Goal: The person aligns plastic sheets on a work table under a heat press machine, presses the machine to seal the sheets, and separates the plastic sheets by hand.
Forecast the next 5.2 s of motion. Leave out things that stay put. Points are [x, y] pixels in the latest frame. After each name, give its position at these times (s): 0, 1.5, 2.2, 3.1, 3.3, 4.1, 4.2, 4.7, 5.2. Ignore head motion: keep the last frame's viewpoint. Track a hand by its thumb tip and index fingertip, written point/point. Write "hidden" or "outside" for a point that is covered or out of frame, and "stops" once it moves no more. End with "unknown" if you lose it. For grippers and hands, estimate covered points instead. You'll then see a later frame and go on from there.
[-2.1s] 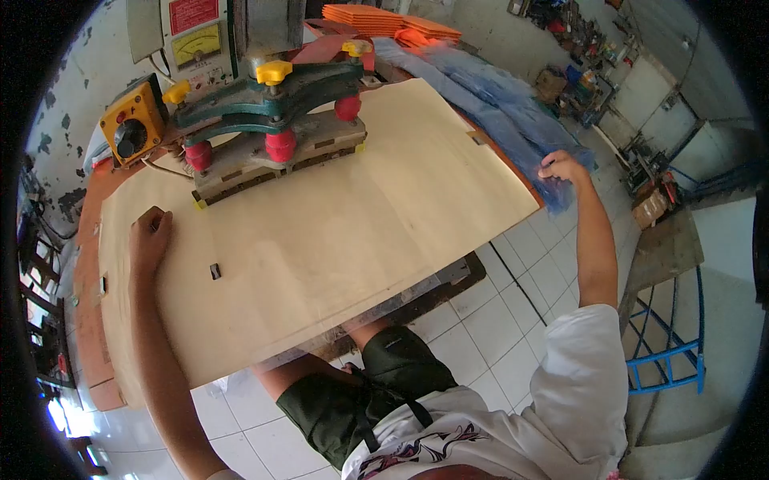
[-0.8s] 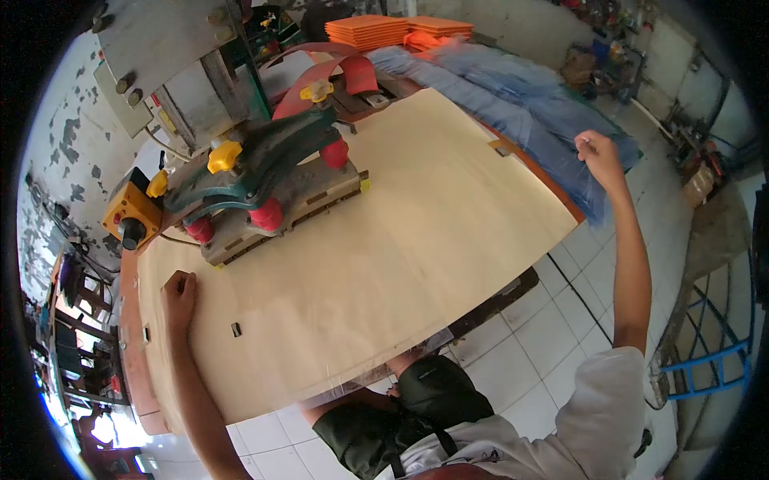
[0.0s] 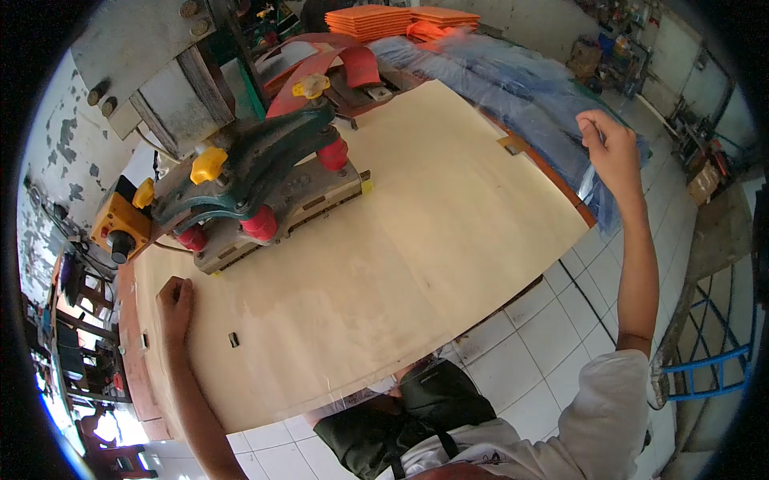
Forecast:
clear plastic sheet: [541, 108] [449, 367] [390, 383] [410, 400] [415, 401] [399, 425] [397, 426] [397, 413] [392, 406]
left hand: [186, 282]/[187, 291] [412, 453]/[408, 404] [370, 417]/[378, 389] [392, 414]/[396, 403] [403, 420]/[408, 408] outside outside outside outside
right hand: [584, 122]/[582, 118] [510, 277]/[499, 239] [446, 320]/[441, 282] [483, 366]/[472, 370] [505, 379]/[454, 384] [507, 341]/[477, 323] [515, 328]/[490, 313] [523, 292]/[509, 285] [528, 279]/[518, 270]

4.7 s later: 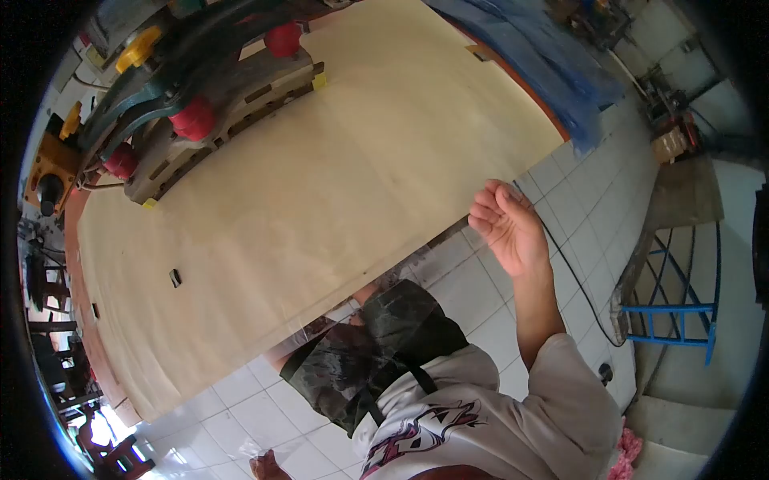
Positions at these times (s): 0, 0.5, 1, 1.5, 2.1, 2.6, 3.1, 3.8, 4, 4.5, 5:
clear plastic sheet: [367, 342] [360, 334] [327, 374] [185, 285] [234, 284] [193, 343] [196, 356] [229, 301] [231, 274] [195, 382] [267, 344]
left hand: [261, 465]/[258, 459] [258, 462]/[263, 465] outside unknown
right hand: [506, 191]/[489, 182] [511, 177]/[498, 166] [581, 151]/[579, 137] [596, 46]/[587, 33] [570, 62]/[563, 55] [416, 115]/[397, 75] [237, 297]/[220, 274] [278, 235]/[280, 222] [301, 136]/[305, 149] [203, 390]/[159, 355] [459, 235]/[457, 236]

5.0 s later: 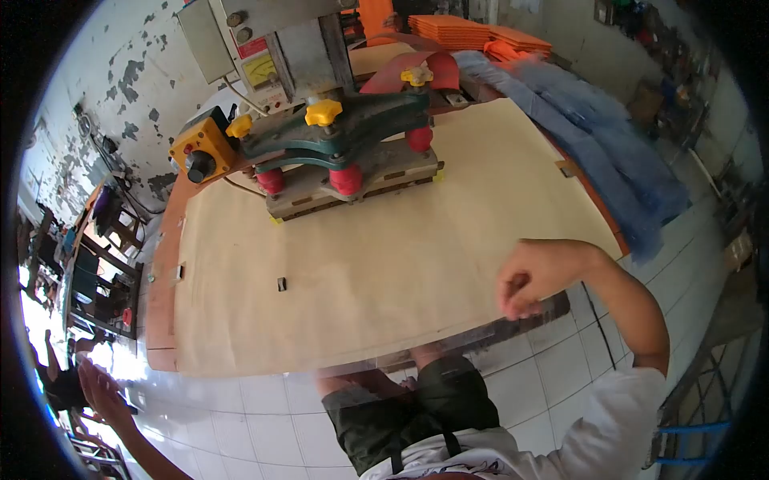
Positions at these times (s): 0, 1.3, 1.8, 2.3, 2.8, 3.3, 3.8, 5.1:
clear plastic sheet: [348, 354] [381, 254] [353, 255] [403, 247] [355, 250] [346, 238] [350, 236] [333, 237]
left hand: [87, 371]/[85, 361] [177, 288]/[181, 296] [206, 264]/[191, 254] unknown
right hand: [514, 314]/[513, 315] [549, 174]/[557, 161] [549, 158]/[554, 145] [564, 154]/[571, 145] [563, 155]/[568, 149] [566, 152]/[570, 147] [566, 149]/[571, 146] [374, 264]/[357, 244]

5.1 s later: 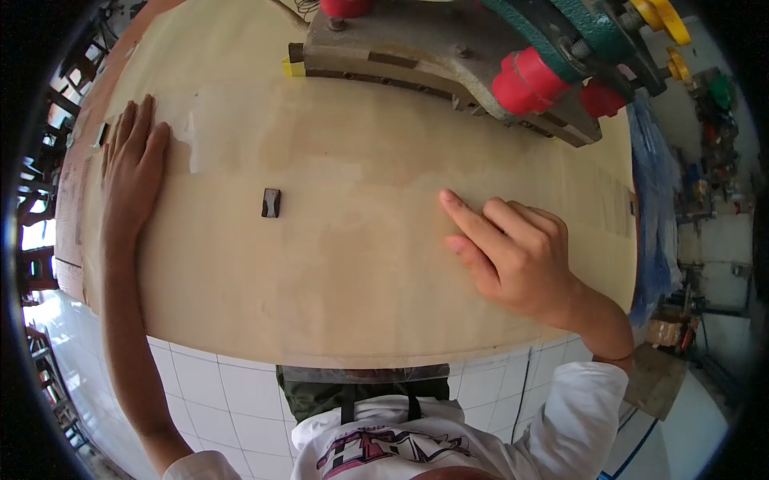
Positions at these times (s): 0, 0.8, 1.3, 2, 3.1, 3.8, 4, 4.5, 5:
clear plastic sheet: [396, 150] [420, 176] [409, 170] [454, 166] [435, 161] [391, 150] [391, 152] [393, 146] [393, 153]
left hand: [158, 129]/[145, 98] [149, 136]/[148, 114] [143, 134]/[152, 111] [155, 127]/[148, 104] [161, 124]/[151, 101] [162, 106]/[122, 102] [161, 106]/[122, 101] [163, 105]/[124, 99] [166, 104]/[127, 97]
right hand: [462, 239]/[451, 195] [531, 280]/[523, 263] [583, 377]/[577, 385] [610, 171]/[613, 172] [595, 171]/[616, 166] [603, 169]/[615, 163] [601, 167]/[616, 162] stops

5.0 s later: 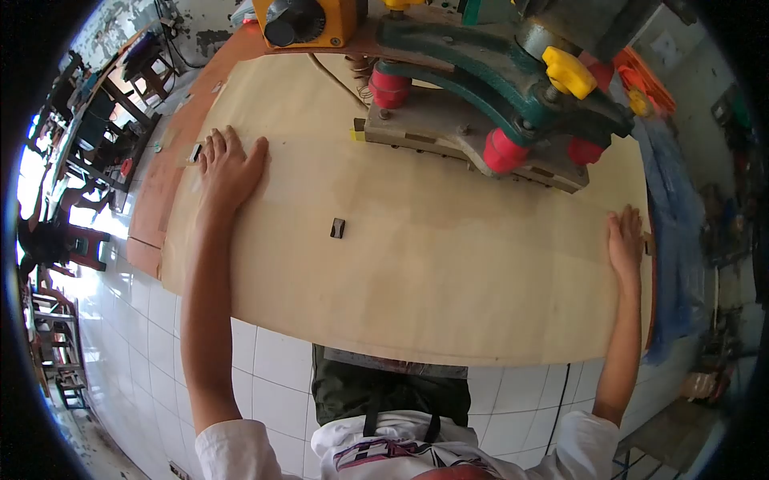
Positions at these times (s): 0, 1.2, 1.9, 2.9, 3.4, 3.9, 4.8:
clear plastic sheet: [433, 202] [430, 199] [482, 217] [473, 213] [469, 211] [467, 211] [485, 216]

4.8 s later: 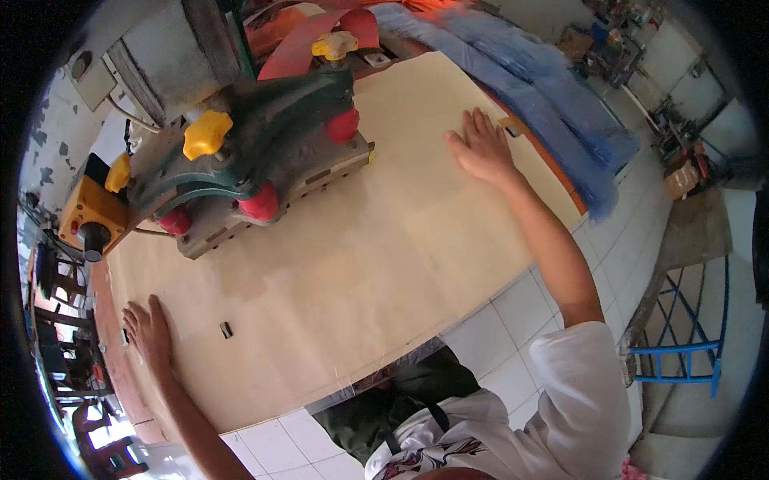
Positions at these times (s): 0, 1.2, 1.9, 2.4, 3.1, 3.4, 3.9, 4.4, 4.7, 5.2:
clear plastic sheet: [318, 238] [273, 258] [310, 238] [275, 259] [311, 237] [307, 238] [275, 250] [303, 238] hidden hidden

